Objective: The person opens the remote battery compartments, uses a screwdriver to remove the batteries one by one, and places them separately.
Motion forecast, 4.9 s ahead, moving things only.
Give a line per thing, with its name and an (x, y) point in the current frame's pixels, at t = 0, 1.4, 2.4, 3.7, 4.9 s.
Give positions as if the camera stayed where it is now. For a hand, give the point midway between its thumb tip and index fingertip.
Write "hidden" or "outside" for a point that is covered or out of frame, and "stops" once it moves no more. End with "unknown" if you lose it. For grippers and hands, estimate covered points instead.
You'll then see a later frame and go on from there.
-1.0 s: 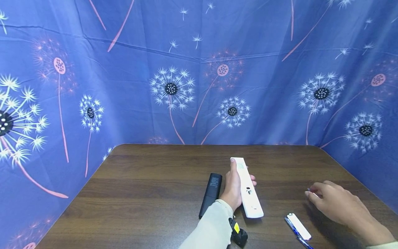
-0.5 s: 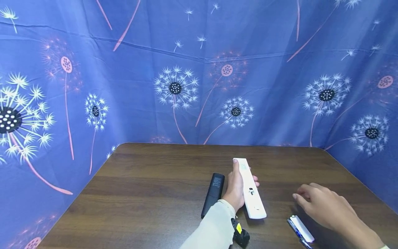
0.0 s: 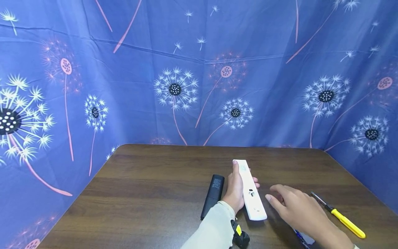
white remote control: (250, 190) (251, 190) (256, 187) (260, 195) (267, 204)
right hand: (272, 196) (254, 191) (261, 189) (266, 197) (269, 211)

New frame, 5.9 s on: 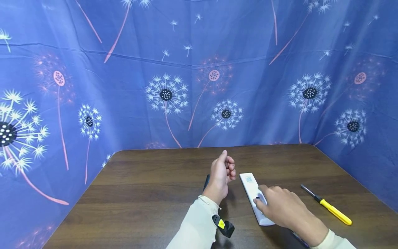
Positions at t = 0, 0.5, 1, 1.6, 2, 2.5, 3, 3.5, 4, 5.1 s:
black remote control: (206, 183) (206, 183) (206, 183) (206, 183) (206, 183) (206, 183) (198, 192) (198, 190) (200, 190) (213, 177)
black battery cover: (202, 207) (202, 207) (202, 207) (202, 207) (202, 207) (202, 207) (200, 210) (200, 210) (204, 210) (215, 196)
left hand: (232, 157) (213, 158) (211, 165) (205, 172) (204, 172) (203, 172) (204, 172) (207, 173) (208, 173) (212, 172)
right hand: (263, 199) (254, 196) (243, 196) (229, 195) (224, 196) (215, 190) (208, 191) (208, 201) (211, 201) (219, 180)

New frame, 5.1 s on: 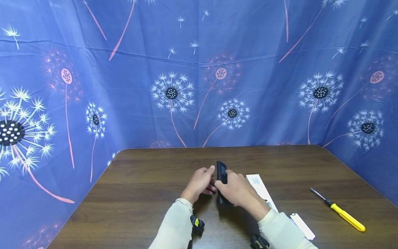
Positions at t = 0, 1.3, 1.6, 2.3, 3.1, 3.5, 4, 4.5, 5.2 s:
black remote control: (223, 181) (217, 180) (217, 180) (213, 181) (214, 180) (213, 180) (214, 179) (214, 180) (217, 182)
left hand: (218, 172) (218, 165) (217, 162) (214, 158) (209, 159) (211, 157) (211, 158) (210, 159) (214, 159)
right hand: (225, 181) (220, 176) (219, 177) (222, 178) (216, 183) (214, 183) (215, 181) (216, 182) (218, 184)

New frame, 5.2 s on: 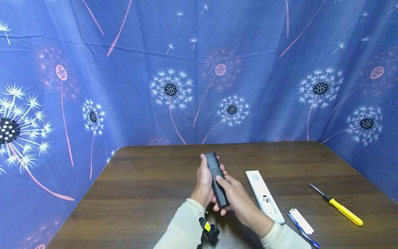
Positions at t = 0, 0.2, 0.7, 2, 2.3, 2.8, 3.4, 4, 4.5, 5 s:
right hand: (218, 181) (217, 180) (217, 180) (219, 182) (217, 182) (220, 182) (220, 185) (218, 192) (219, 191) (222, 189)

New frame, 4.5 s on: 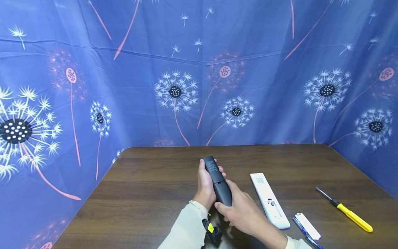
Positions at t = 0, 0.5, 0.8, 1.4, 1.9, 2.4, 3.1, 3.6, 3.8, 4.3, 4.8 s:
black battery cover: (223, 194) (226, 193) (229, 192) (236, 188) (243, 188) (246, 192) (245, 198) (245, 204) (245, 205) (248, 211) (249, 214)
right hand: (222, 193) (226, 191) (228, 189) (235, 184) (241, 185) (245, 189) (245, 196) (246, 205) (246, 207) (249, 212) (250, 218)

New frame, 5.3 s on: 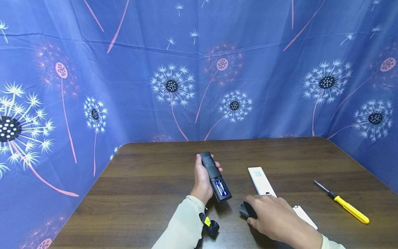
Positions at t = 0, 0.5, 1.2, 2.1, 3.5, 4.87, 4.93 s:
right hand: (251, 215) (251, 215) (253, 205) (272, 196) (308, 196) (342, 194) (340, 193)

